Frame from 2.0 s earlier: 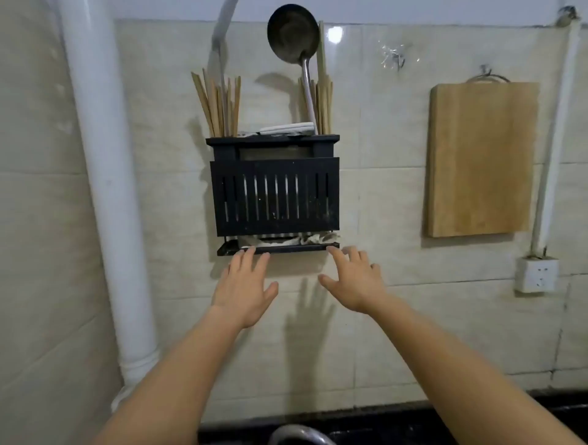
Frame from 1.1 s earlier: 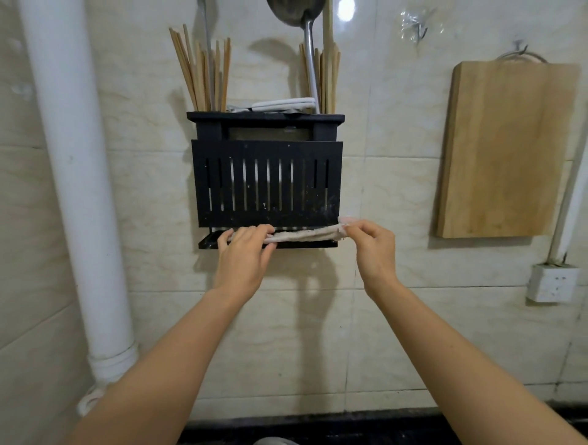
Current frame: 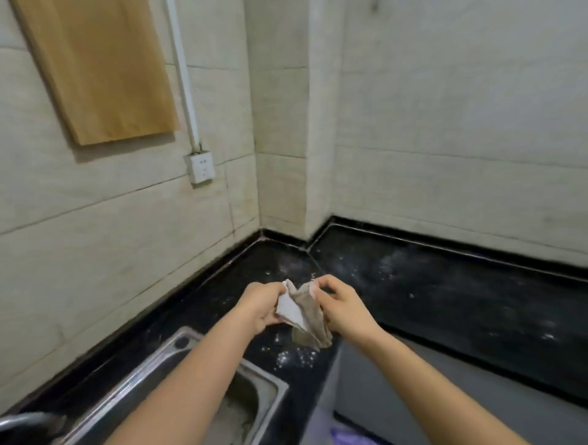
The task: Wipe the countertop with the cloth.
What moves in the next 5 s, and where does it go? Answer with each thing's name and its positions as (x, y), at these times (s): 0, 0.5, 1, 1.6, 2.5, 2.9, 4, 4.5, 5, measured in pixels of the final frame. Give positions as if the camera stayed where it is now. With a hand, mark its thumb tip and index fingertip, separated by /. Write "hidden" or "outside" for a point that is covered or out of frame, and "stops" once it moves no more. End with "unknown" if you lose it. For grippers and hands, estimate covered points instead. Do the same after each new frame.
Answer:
stained white cleaning cloth: (302, 314) outside outside outside outside outside outside outside outside
left hand: (284, 292)/(290, 295) outside outside outside outside outside/(580, 306) outside/(584, 304) stops
right hand: (311, 286)/(307, 295) outside outside outside outside outside outside outside outside

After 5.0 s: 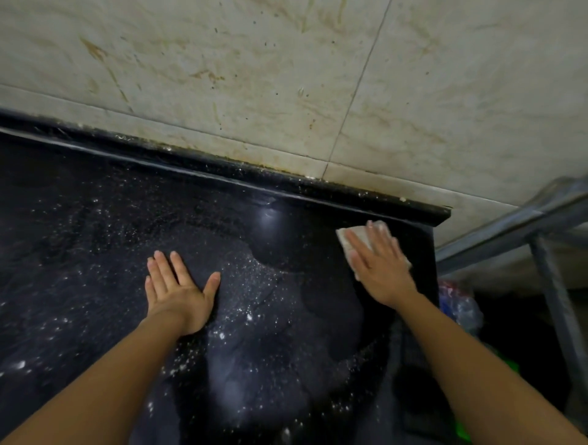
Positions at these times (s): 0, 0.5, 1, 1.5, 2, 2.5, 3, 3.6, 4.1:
stained white cleaning cloth: (369, 249) (414, 370) outside outside outside outside (393, 374) (372, 420) (328, 369)
left hand: (220, 271)/(172, 252) (222, 358)/(190, 316) outside outside outside outside outside outside outside
right hand: (352, 250)/(348, 228) (392, 370)/(401, 333) outside outside/(403, 407) outside/(385, 426) outside/(384, 406) (366, 371)/(373, 335) (356, 434)/(349, 381) (300, 375)/(302, 335)

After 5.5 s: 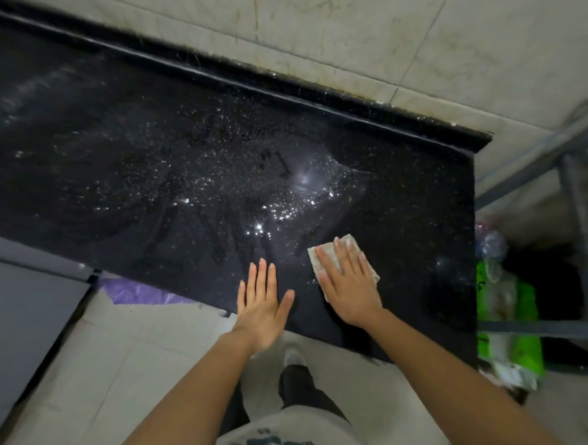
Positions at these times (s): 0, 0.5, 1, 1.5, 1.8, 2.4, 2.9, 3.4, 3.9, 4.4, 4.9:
stained white cleaning cloth: (341, 264) (418, 335) (268, 292) (353, 283) (271, 259) (364, 243) (242, 229) (361, 209) (274, 229) (411, 202) (344, 196)
left hand: (290, 290)/(271, 262) (271, 306)/(267, 266) (196, 273)/(178, 240) (196, 274)/(176, 238) (180, 274)/(176, 241) (190, 271)/(175, 238) (196, 270)/(177, 238) (216, 254)/(180, 231) (230, 235)/(195, 224) (253, 222)/(197, 227) (253, 222)/(197, 225)
right hand: (323, 273)/(323, 243) (398, 326)/(419, 311) (245, 278)/(271, 258) (336, 272)/(355, 254) (246, 253)/(263, 232) (346, 238)/(356, 218) (222, 240)/(214, 218) (342, 207)/(348, 188) (263, 244)/(249, 225) (394, 204)/(393, 187) (328, 206)/(324, 186)

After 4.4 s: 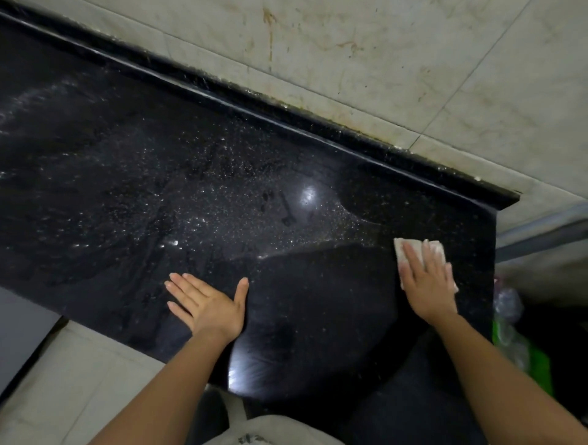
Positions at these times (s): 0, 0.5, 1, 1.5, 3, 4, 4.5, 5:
stained white cleaning cloth: (424, 265) (350, 254) (393, 212) (339, 247) (353, 190) (343, 216) (240, 316) (311, 336)
left hand: (245, 277)/(183, 276) (245, 277)/(183, 275) (245, 276)/(184, 275) (245, 276)/(183, 274) (243, 275)/(182, 273) (242, 275)/(181, 273) (183, 295)/(183, 262) (124, 304)/(139, 274)
right hand: (405, 266)/(405, 243) (330, 266)/(328, 239) (375, 212)/(378, 193) (325, 266)/(318, 240) (333, 190)/(340, 173) (323, 215)/(331, 195) (217, 332)/(221, 300) (294, 320)/(325, 312)

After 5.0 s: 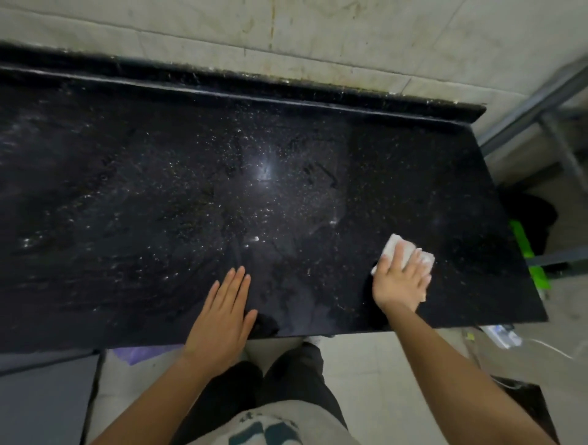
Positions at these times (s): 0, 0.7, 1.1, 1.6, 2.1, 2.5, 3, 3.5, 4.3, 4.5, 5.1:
stained white cleaning cloth: (404, 263) (408, 298) (283, 299) (301, 263) (357, 200) (361, 167) (310, 221) (366, 148) (348, 144) (333, 148) (379, 152)
left hand: (252, 305)/(239, 279) (253, 304)/(239, 278) (247, 305)/(244, 268) (246, 293)/(238, 254) (207, 194)/(177, 174) (209, 180)/(181, 161) stops
right hand: (387, 258)/(404, 242) (392, 295)/(404, 273) (262, 311)/(267, 283) (284, 270)/(282, 242) (343, 199)/(347, 179) (345, 164)/(351, 149) (303, 235)/(289, 217) (351, 146)/(357, 133) (337, 146)/(337, 130) (315, 149)/(322, 132) (365, 150)/(371, 140)

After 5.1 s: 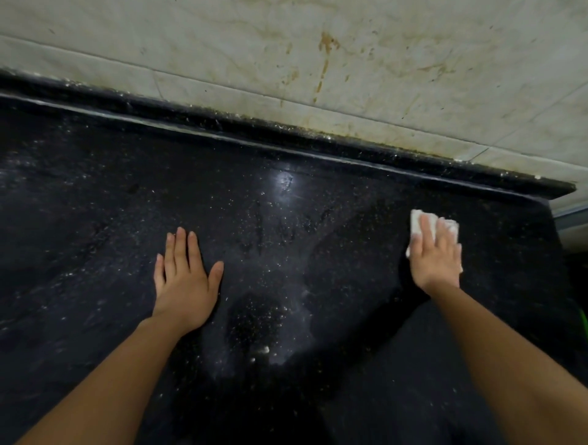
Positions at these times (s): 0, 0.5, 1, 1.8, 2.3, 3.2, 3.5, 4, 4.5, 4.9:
stained white cleaning cloth: (434, 239) (317, 221) (439, 221) (427, 201) (326, 178) (244, 172) (310, 187) (224, 165) (339, 219) (331, 333)
left hand: (218, 259)/(187, 230) (217, 259)/(187, 230) (217, 259)/(187, 230) (217, 259)/(186, 229) (218, 257)/(185, 230) (216, 257)/(184, 228) (216, 257)/(183, 229) (217, 258)/(184, 229) (217, 260)/(187, 231) (200, 269)/(181, 238)
right hand: (416, 234)/(424, 217) (300, 228)/(299, 202) (422, 210)/(440, 200) (405, 199)/(421, 186) (306, 172)/(325, 156) (218, 177)/(221, 154) (291, 193)/(301, 170) (202, 177)/(200, 152) (323, 228)/(322, 202) (315, 349)/(302, 317)

